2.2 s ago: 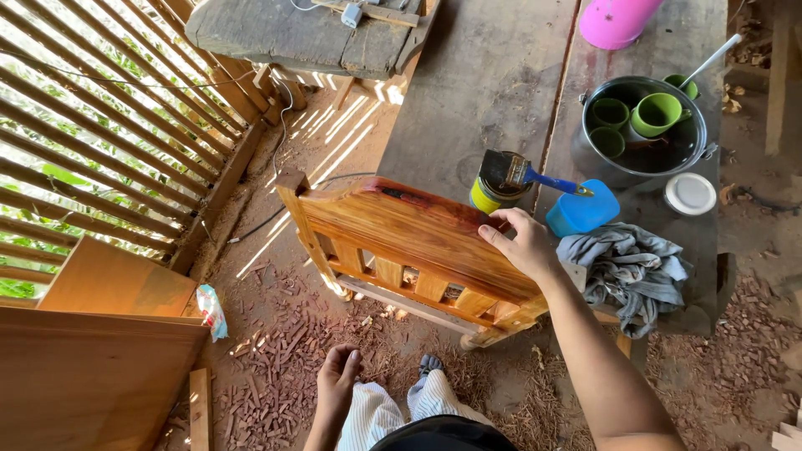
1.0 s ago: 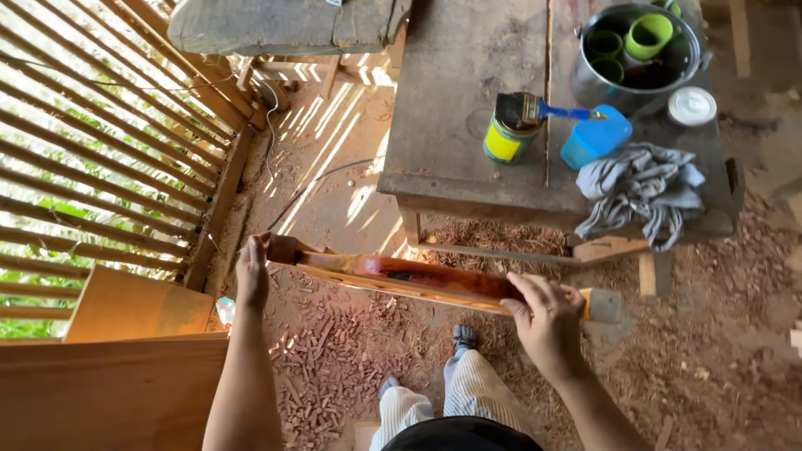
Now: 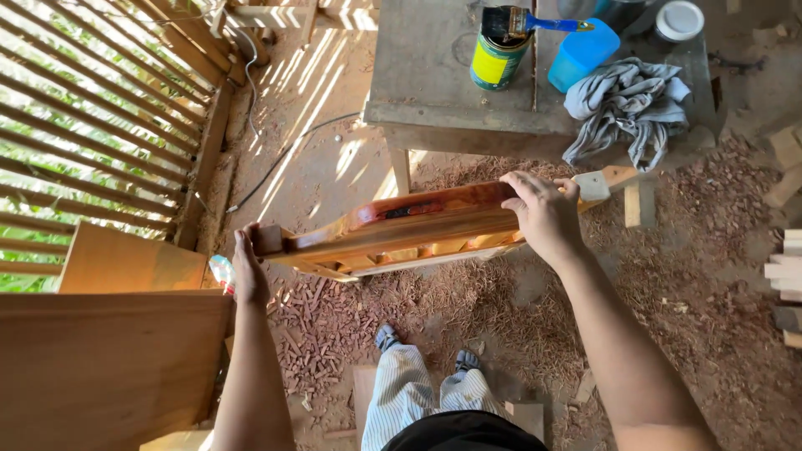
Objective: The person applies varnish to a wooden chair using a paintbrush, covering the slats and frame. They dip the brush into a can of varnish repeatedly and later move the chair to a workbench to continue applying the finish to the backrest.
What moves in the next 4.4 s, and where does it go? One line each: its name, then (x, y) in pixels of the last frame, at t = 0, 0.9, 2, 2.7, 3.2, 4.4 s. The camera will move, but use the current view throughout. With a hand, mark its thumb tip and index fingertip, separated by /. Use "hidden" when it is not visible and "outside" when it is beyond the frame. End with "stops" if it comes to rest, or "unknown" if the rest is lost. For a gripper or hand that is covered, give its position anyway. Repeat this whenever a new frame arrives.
wooden slatted chair backrest: (420, 234) (430, 271) (442, 332) (378, 391) (326, 441) outside
left hand: (236, 233)/(259, 225) (258, 322)/(267, 303) (298, 404)/(287, 384) outside outside outside
right hand: (509, 198)/(508, 177) (512, 193)/(502, 176) (529, 278)/(523, 260) (434, 341)/(424, 334) (328, 446)/(302, 446) outside

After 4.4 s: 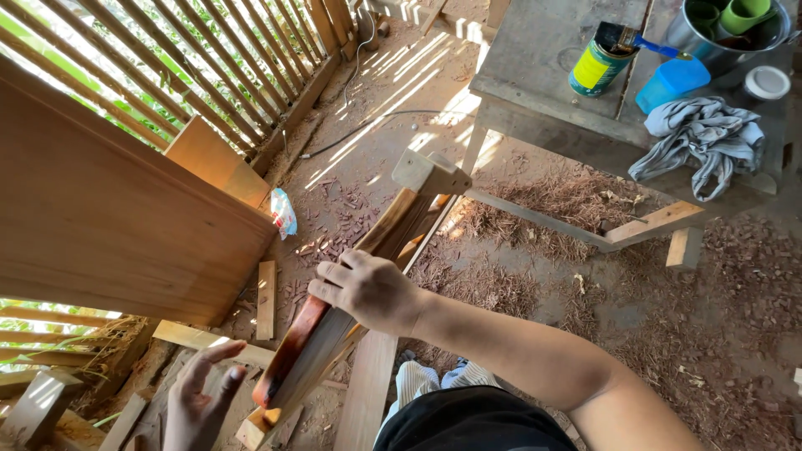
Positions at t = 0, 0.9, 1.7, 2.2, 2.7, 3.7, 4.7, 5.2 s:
wooden slatted chair backrest: (341, 313) (372, 276) (403, 220) (424, 193) (426, 169) (433, 153) (458, 159) (513, 152)
left hand: (238, 362)/(239, 345) (295, 350)/(276, 337) (380, 208)/(365, 187) (420, 137)/(401, 119) (431, 103)/(412, 82) (443, 92)/(429, 80) (454, 77)/(436, 66) (499, 71)/(477, 57)
right hand: (336, 291)/(312, 281) (312, 318)/(294, 309) (400, 300)/(405, 287) (402, 333)/(415, 301) (427, 309)/(443, 281) (374, 275)/(377, 270) (452, 286)/(450, 263) (549, 266)/(537, 245)

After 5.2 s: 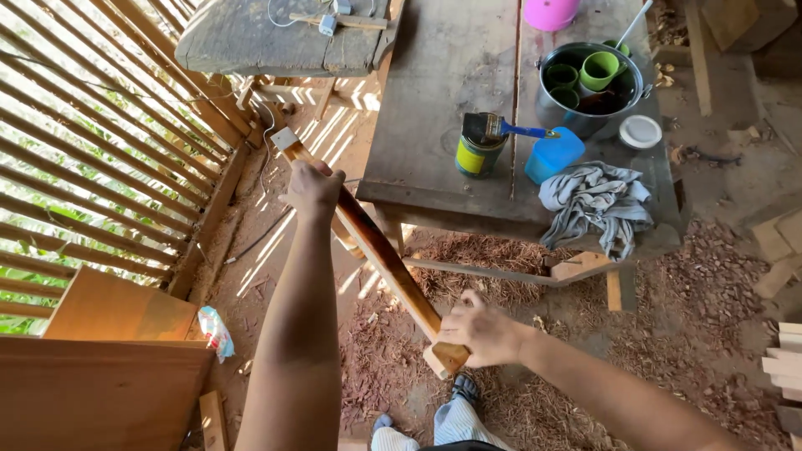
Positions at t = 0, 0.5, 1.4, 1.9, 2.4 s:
wooden slatted chair backrest: (378, 254) (398, 238) (387, 254) (388, 254) (381, 241)
left hand: (340, 178)/(314, 172) (348, 159)/(327, 152) (282, 183)/(267, 153) (297, 178)/(271, 169) (273, 190)/(248, 179)
right hand: (455, 361)/(433, 344) (497, 320)/(480, 301) (483, 355)/(523, 343) (494, 348)/(524, 330) (499, 311)/(517, 290)

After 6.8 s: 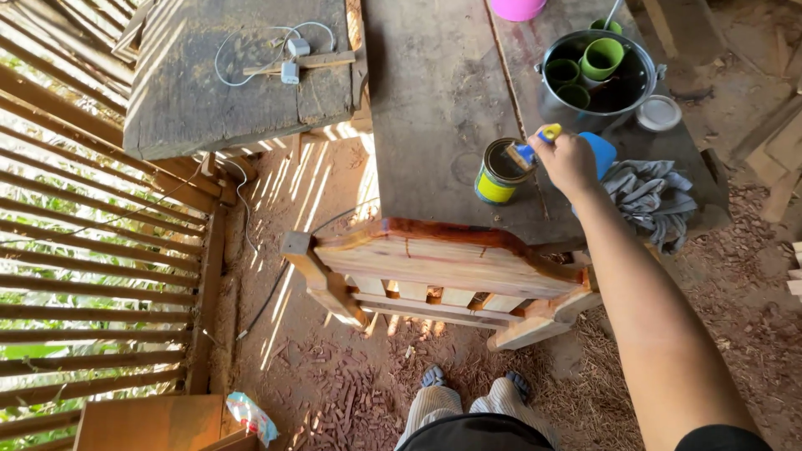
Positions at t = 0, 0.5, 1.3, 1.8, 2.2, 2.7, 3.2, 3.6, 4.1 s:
blue-handled paintbrush: (531, 147) (554, 163) (440, 314) (509, 365) (442, 323) (425, 335) (358, 336) (436, 351) (410, 364)
right hand: (531, 139)/(539, 138) (595, 165)/(585, 173) (451, 335)/(448, 328) (497, 387)/(497, 380) (440, 355)/(439, 347) (426, 361)/(424, 359) (354, 361)/(350, 360) (421, 374)/(420, 368) (398, 385)/(395, 386)

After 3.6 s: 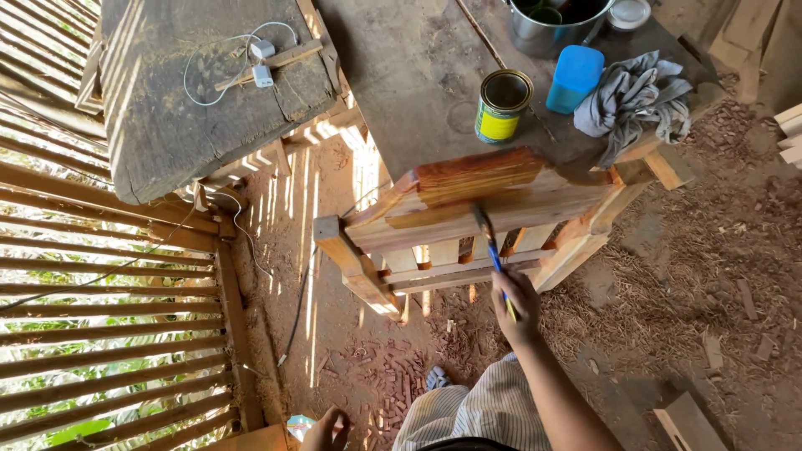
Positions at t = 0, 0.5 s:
blue-handled paintbrush: (494, 257) (476, 265)
left hand: (350, 423)/(346, 420) (345, 447)/(340, 444)
right hand: (485, 283)/(484, 276) (470, 290)/(469, 287)

